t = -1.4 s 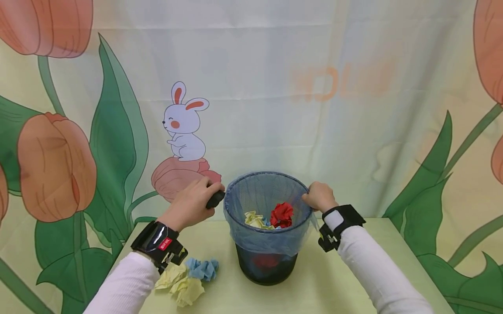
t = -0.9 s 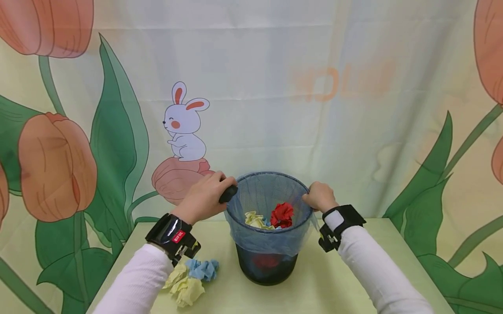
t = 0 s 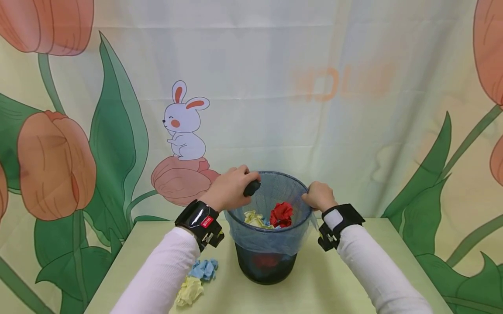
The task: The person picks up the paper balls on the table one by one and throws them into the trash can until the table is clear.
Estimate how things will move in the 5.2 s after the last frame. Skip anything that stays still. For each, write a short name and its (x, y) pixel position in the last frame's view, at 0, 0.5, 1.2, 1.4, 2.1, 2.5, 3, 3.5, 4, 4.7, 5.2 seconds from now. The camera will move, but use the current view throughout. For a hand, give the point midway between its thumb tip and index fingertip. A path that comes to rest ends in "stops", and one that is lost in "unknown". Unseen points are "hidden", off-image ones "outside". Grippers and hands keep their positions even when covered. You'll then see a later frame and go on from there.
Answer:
black paper ball: (251, 188) (262, 189) (270, 193) (270, 193) (267, 195) (266, 194) (245, 220) stops
left hand: (250, 186) (258, 188) (265, 191) (266, 191) (264, 190) (262, 189) (257, 191) (244, 193) (227, 199) (210, 221) (210, 246)

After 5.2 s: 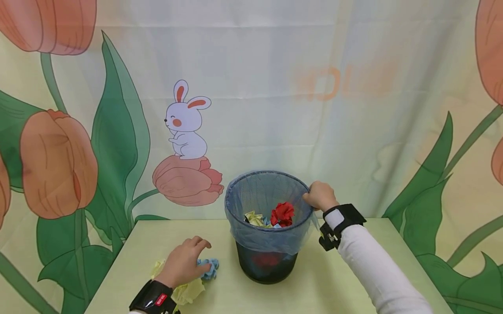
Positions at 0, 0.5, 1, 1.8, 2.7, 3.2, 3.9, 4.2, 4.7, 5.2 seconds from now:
yellow paper ball: (190, 292) (190, 292) (196, 290) (202, 289) (197, 267) (197, 249) (195, 232) (200, 225) (207, 212) (215, 199)
left hand: (211, 245) (202, 265) (200, 276) (203, 276) (197, 256) (197, 240) (197, 224) (200, 217) (207, 205) (215, 193)

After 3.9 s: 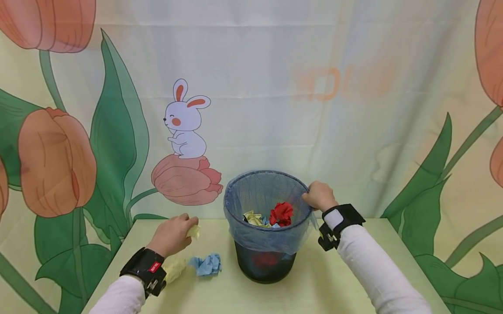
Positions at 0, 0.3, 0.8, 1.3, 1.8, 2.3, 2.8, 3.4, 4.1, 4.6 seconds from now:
yellow paper ball: (193, 231) (198, 224) (205, 211) (214, 198) (223, 189) (238, 186) (256, 191) (268, 194) (274, 198) (273, 199)
left hand: (196, 224) (199, 217) (205, 204) (214, 192) (221, 186) (235, 184) (251, 187) (261, 191) (267, 195) (266, 196)

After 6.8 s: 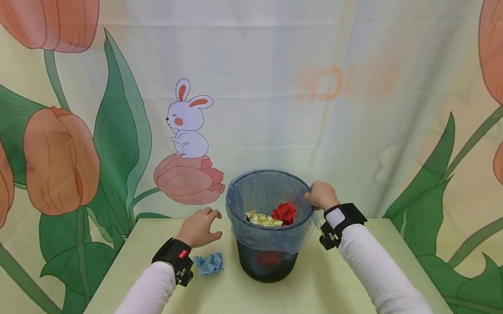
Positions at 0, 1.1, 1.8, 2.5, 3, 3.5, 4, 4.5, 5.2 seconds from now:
blue paper ball: (209, 263) (219, 263) (221, 274) (221, 275) (215, 267) (210, 249) (206, 231) (208, 217) (214, 199)
left hand: (219, 218) (222, 252) (221, 263) (219, 263) (215, 255) (211, 241) (208, 224) (209, 211) (215, 194)

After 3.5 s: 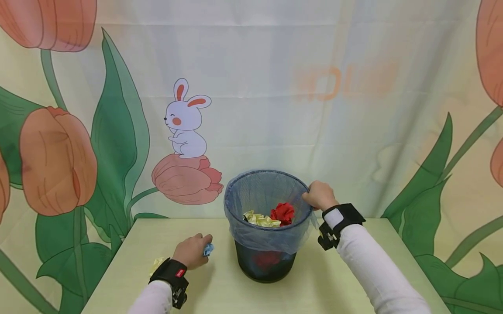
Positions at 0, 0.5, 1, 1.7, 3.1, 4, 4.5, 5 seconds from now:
blue paper ball: (207, 249) (204, 231) (206, 217) (212, 199) (260, 188) (287, 199) (285, 205) hidden
left hand: (209, 241) (206, 224) (207, 211) (213, 194) (255, 186) (280, 196) (279, 201) (274, 203)

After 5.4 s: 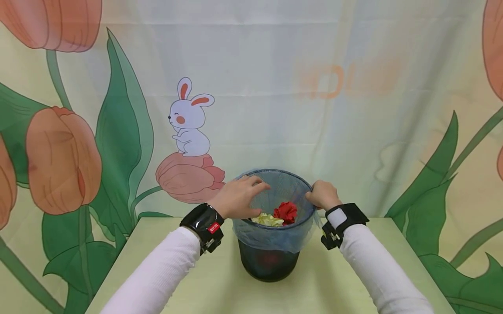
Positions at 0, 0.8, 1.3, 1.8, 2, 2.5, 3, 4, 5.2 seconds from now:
yellow paper ball: (177, 259) (177, 259) (177, 259) (177, 259) (177, 259) (193, 267) (188, 270) (191, 237) (211, 194)
left hand: (259, 195) (214, 190) (197, 214) (190, 239) (189, 248) (190, 263) (184, 267) (187, 238) (206, 198)

